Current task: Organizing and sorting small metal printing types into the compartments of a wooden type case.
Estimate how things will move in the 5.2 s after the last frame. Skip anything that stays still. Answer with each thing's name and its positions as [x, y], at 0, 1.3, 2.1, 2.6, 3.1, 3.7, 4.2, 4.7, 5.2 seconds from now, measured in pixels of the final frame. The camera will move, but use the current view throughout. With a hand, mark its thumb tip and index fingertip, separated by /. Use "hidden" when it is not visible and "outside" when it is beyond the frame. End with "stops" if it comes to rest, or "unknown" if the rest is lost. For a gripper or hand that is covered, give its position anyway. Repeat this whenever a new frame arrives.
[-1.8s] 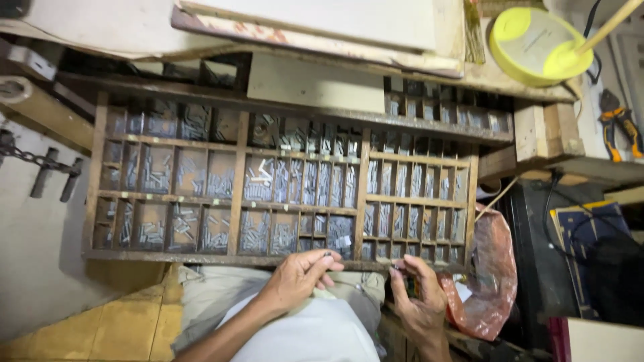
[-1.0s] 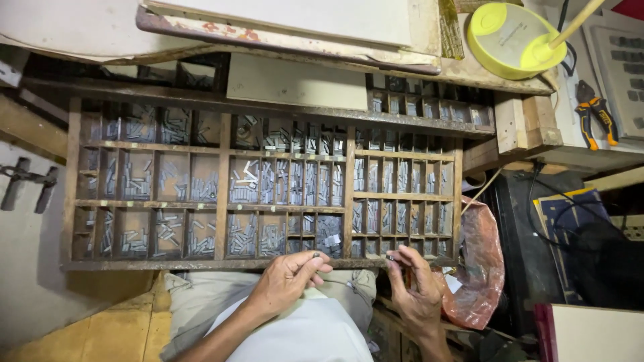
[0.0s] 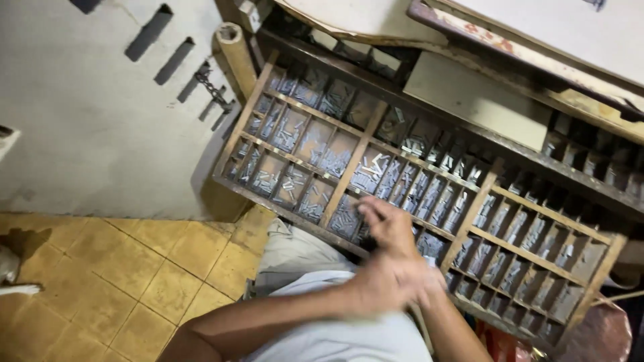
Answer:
small bunch of metal type: hidden hidden [399, 240] [420, 284] [441, 294] hidden hidden [424, 274] [424, 278]
left hand: [426, 279]/[439, 275] [398, 279]/[406, 284] [401, 253]/[416, 246] [418, 290]/[429, 288] [429, 317]/[445, 303] [427, 306]/[441, 301] [423, 278]/[438, 268] [419, 279]/[438, 259] [416, 284]/[434, 263]
right hand: [365, 208]/[362, 200] [436, 282]/[438, 274] [418, 300]/[417, 293] [434, 296]/[430, 295] [444, 297]/[448, 291] [461, 282]/[460, 279] [534, 253]/[537, 243] [425, 285]/[431, 268] [431, 284]/[433, 279]

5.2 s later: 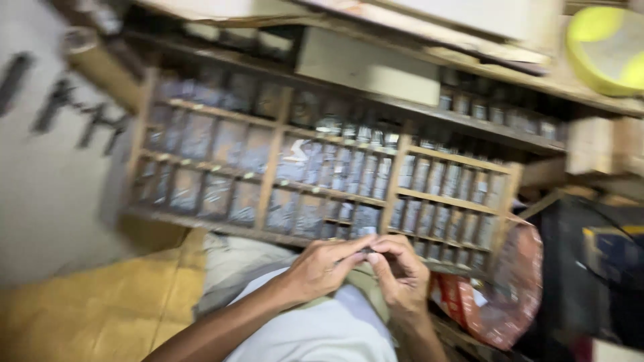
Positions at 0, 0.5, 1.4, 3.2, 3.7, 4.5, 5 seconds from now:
short row of metal type: hidden hidden hidden outside outside outside [392, 119]
left hand: [360, 258]/[372, 233] [366, 257]/[377, 231] [362, 260]/[372, 229] [324, 204]/[331, 175] unknown
right hand: [373, 255]/[374, 249] [464, 231]/[464, 222] [412, 268]/[409, 259] outside outside outside [449, 22]/[463, 7]

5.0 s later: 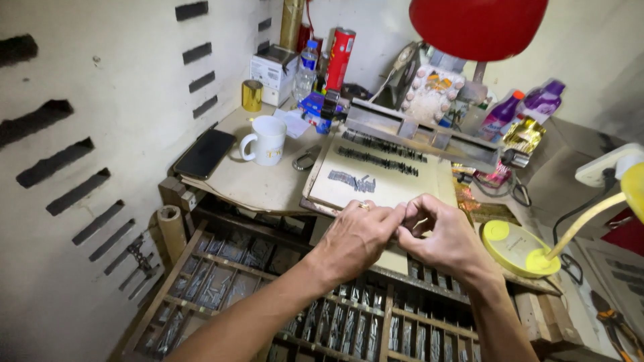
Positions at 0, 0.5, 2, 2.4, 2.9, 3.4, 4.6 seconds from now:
short row of metal type: [376, 283] outside outside outside outside outside outside
single metal type piece: hidden hidden hidden outside outside [279, 321] hidden
left hand: [398, 231]/[402, 212] outside/[364, 351] outside outside outside outside outside
right hand: [402, 232]/[408, 226] outside/[364, 355] outside outside outside [285, 321]/[282, 321] outside

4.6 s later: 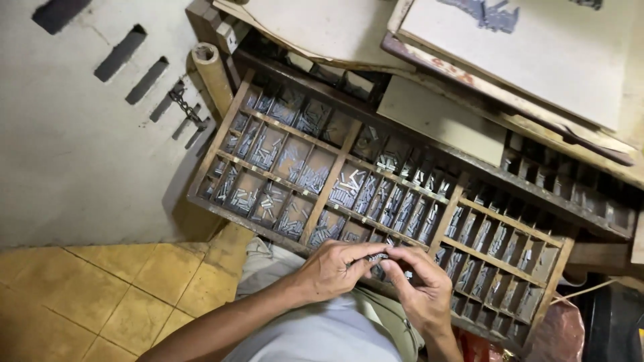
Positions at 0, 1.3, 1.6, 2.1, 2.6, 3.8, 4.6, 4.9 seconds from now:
short row of metal type: [376, 257] [374, 272] [375, 274] [376, 278] [376, 279] [407, 270] [404, 276] [403, 276]
left hand: [374, 261]/[389, 244] [382, 280]/[389, 280] [384, 282]/[390, 281] [383, 285]/[390, 287] [384, 286]/[390, 286] [412, 278]/[424, 268] [397, 279]/[419, 262] [401, 281]/[420, 263]
right hand: [385, 266]/[386, 249] [509, 303]/[540, 299] [511, 309]/[540, 304] [508, 308]/[539, 305] [507, 304]/[529, 299] [480, 194]/[484, 191] [409, 287]/[410, 272] [409, 286]/[408, 273]

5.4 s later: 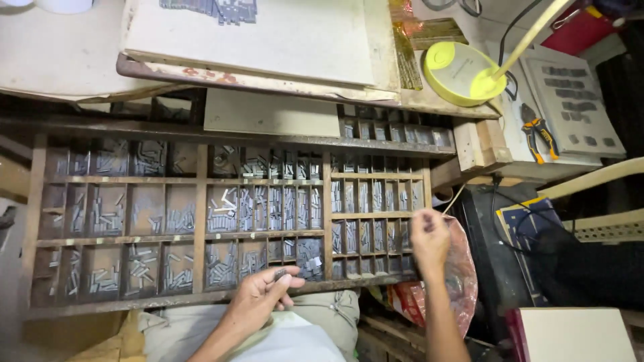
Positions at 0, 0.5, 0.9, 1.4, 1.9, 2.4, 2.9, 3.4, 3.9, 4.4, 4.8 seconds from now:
short row of metal type: [280, 275] [286, 275] [286, 278] [294, 281] [294, 277] [293, 279] [288, 279] [289, 279] [290, 278] [293, 272] [291, 264]
single metal type piece: hidden hidden hidden hidden hidden hidden hidden [383, 211] [359, 241] hidden hidden
left hand: [288, 282]/[299, 272] [293, 281]/[306, 276] [293, 281]/[305, 276] [297, 284]/[311, 271] [290, 284]/[305, 261] [288, 286]/[304, 260] [295, 282]/[306, 265] [297, 282]/[308, 271] [298, 287]/[309, 273] [299, 276]/[312, 264] [293, 272]/[304, 254]
right hand: [416, 216]/[413, 215] [405, 237]/[424, 224] [401, 244]/[421, 229] [331, 230]/[328, 232] [316, 269]/[308, 263] [300, 288]/[297, 272] [347, 250]/[341, 252] [386, 210]/[384, 209] [364, 247]/[379, 231] [341, 188]/[339, 190] [306, 258]/[296, 256]

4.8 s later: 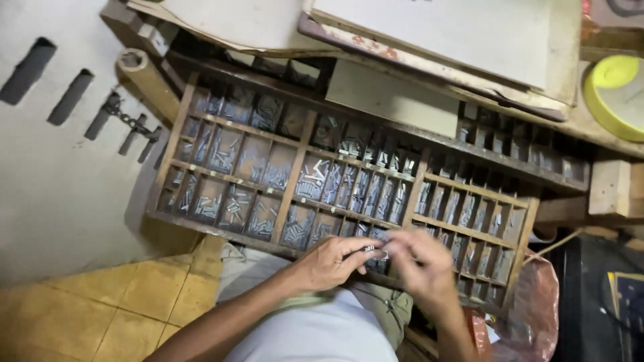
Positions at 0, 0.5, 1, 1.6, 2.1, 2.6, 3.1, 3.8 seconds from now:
short row of metal type: [369, 248] [375, 256] [383, 266] [372, 261] [374, 264] [372, 262] [382, 259] [380, 258]
single metal type piece: hidden hidden hidden [422, 283] [435, 255] [430, 273] hidden hidden
left hand: [371, 256]/[383, 243] [371, 262]/[379, 246] [376, 267]/[385, 258] [371, 267]/[377, 256] [374, 273]/[380, 262] [373, 271]/[378, 259] [379, 264]/[388, 255] [376, 267]/[385, 256]
right hand: [389, 247]/[379, 242] [382, 268]/[380, 251] [397, 272]/[393, 267] [438, 298]/[432, 294] [434, 264]/[437, 253] [430, 282]/[448, 270] [443, 170]/[447, 164] [412, 256]/[410, 260]

